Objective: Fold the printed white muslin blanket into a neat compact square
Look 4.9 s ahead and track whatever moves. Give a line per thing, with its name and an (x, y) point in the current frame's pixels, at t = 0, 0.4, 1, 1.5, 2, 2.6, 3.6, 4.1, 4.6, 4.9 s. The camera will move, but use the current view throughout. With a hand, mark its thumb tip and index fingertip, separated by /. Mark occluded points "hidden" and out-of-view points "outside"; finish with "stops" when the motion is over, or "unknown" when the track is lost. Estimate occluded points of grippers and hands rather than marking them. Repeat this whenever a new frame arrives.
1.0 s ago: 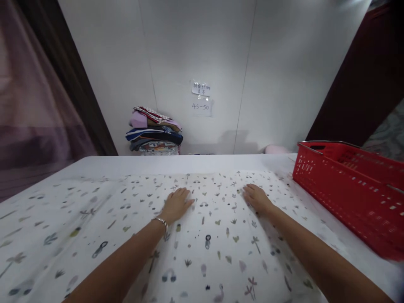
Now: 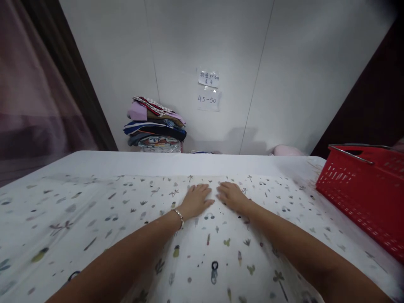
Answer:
printed white muslin blanket: (170, 248) (176, 248) (173, 239) (183, 239) (180, 239) (152, 251) (121, 299) (118, 299) (127, 289) (130, 282)
left hand: (212, 197)/(211, 188) (211, 192)/(209, 184) (211, 195)/(207, 185) (210, 200)/(206, 188) (209, 197)/(207, 186) outside/(239, 296) outside outside outside outside
right hand: (219, 193)/(217, 187) (217, 187)/(216, 181) (251, 184)/(251, 180) (273, 180)/(272, 180) (289, 187)/(289, 183) (324, 238)/(317, 227) outside outside outside outside

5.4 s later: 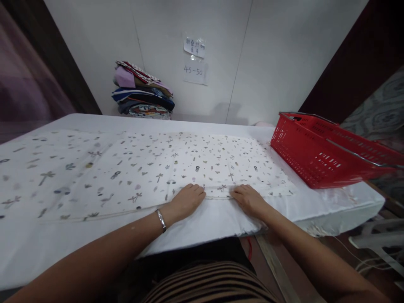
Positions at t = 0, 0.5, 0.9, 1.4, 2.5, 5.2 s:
printed white muslin blanket: (148, 167) (148, 168) (149, 170) (148, 170) (150, 179) (156, 167)
left hand: (199, 196)/(201, 200) (200, 200)/(205, 204) (203, 203)/(206, 206) (203, 207)/(205, 209) unknown
right hand: (236, 198)/(229, 198) (239, 200)/(233, 204) (218, 175)/(214, 173) (209, 164)/(207, 162) (187, 141)/(188, 138) (284, 171)/(282, 172)

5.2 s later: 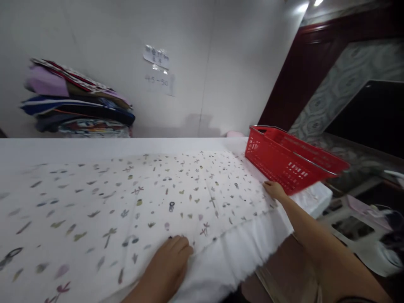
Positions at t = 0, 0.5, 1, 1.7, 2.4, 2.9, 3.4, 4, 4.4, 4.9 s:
printed white muslin blanket: (107, 217) (114, 216) (115, 214) (114, 216) (107, 223) (110, 221) (114, 221) (120, 216) stops
left hand: (181, 259)/(191, 262) (185, 255)/(193, 254) (188, 255)/(195, 253) (190, 248)/(195, 243) (213, 226)/(211, 230) (212, 216)/(210, 223) (211, 216)/(208, 224) (221, 230)/(219, 231) (219, 229)/(218, 231) (216, 233)/(215, 238)
right hand: (264, 184)/(262, 185) (270, 196)/(274, 200) (276, 194)/(275, 194) (280, 196)/(279, 197) (249, 207)/(245, 206) (250, 201)/(248, 204) (247, 201)/(245, 204) (260, 214)/(253, 214) stops

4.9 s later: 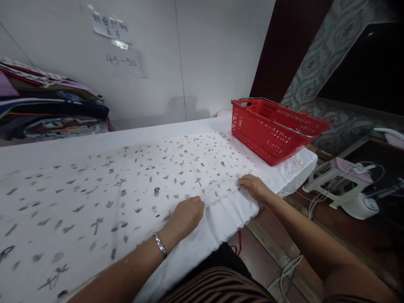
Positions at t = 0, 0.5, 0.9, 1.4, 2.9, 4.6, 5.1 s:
printed white muslin blanket: (95, 208) (96, 208) (98, 208) (108, 201) (95, 209) (96, 212) (99, 208)
left hand: (199, 208)/(199, 213) (201, 211)/(202, 213) (192, 213)/(201, 214) (193, 212)/(201, 213) (198, 220)/(206, 218) unknown
right hand: (242, 185)/(237, 187) (244, 185)/(238, 186) (263, 180)/(255, 177) (268, 173)/(264, 174) (217, 177)/(214, 167) (189, 144)/(189, 140) (248, 162)/(251, 164)

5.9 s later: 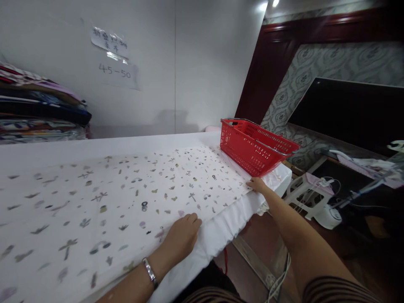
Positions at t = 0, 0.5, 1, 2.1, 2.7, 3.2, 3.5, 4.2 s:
left hand: (190, 232)/(198, 231) (199, 223)/(197, 230) (205, 221)/(203, 224) (198, 224)/(201, 226) (200, 223)/(207, 220) (215, 211)/(219, 210) (213, 206)/(214, 209) (217, 206)/(214, 207)
right hand: (248, 184)/(249, 184) (251, 185)/(248, 182) (243, 195)/(239, 194) (244, 195)/(238, 194) (247, 195)/(241, 194) (240, 197)/(236, 196) (240, 197)/(236, 198) (232, 202)/(229, 203)

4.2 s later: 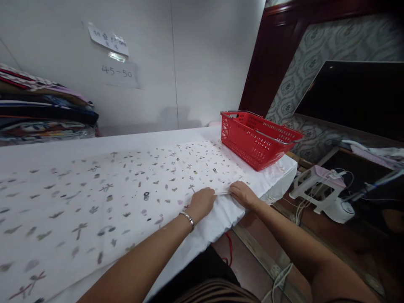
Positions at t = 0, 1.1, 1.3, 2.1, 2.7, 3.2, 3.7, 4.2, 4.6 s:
printed white muslin blanket: (82, 213) (86, 210) (86, 211) (86, 211) (92, 208) (94, 209) (88, 210) (71, 219) (71, 228)
left hand: (215, 196)/(213, 198) (210, 189)/(208, 188) (209, 189)/(208, 187) (218, 205)/(217, 205) (223, 201)/(225, 201) (221, 202)/(223, 203) (221, 201)/(223, 202) (222, 207)/(225, 204) (220, 212)/(223, 209)
right hand: (230, 193)/(228, 194) (230, 194)/(229, 195) (231, 194)/(230, 196) (233, 197)/(233, 201) (233, 197)/(231, 197) (257, 183)/(252, 181) (253, 180)/(254, 181) (255, 180)/(253, 176) (221, 189)/(218, 181)

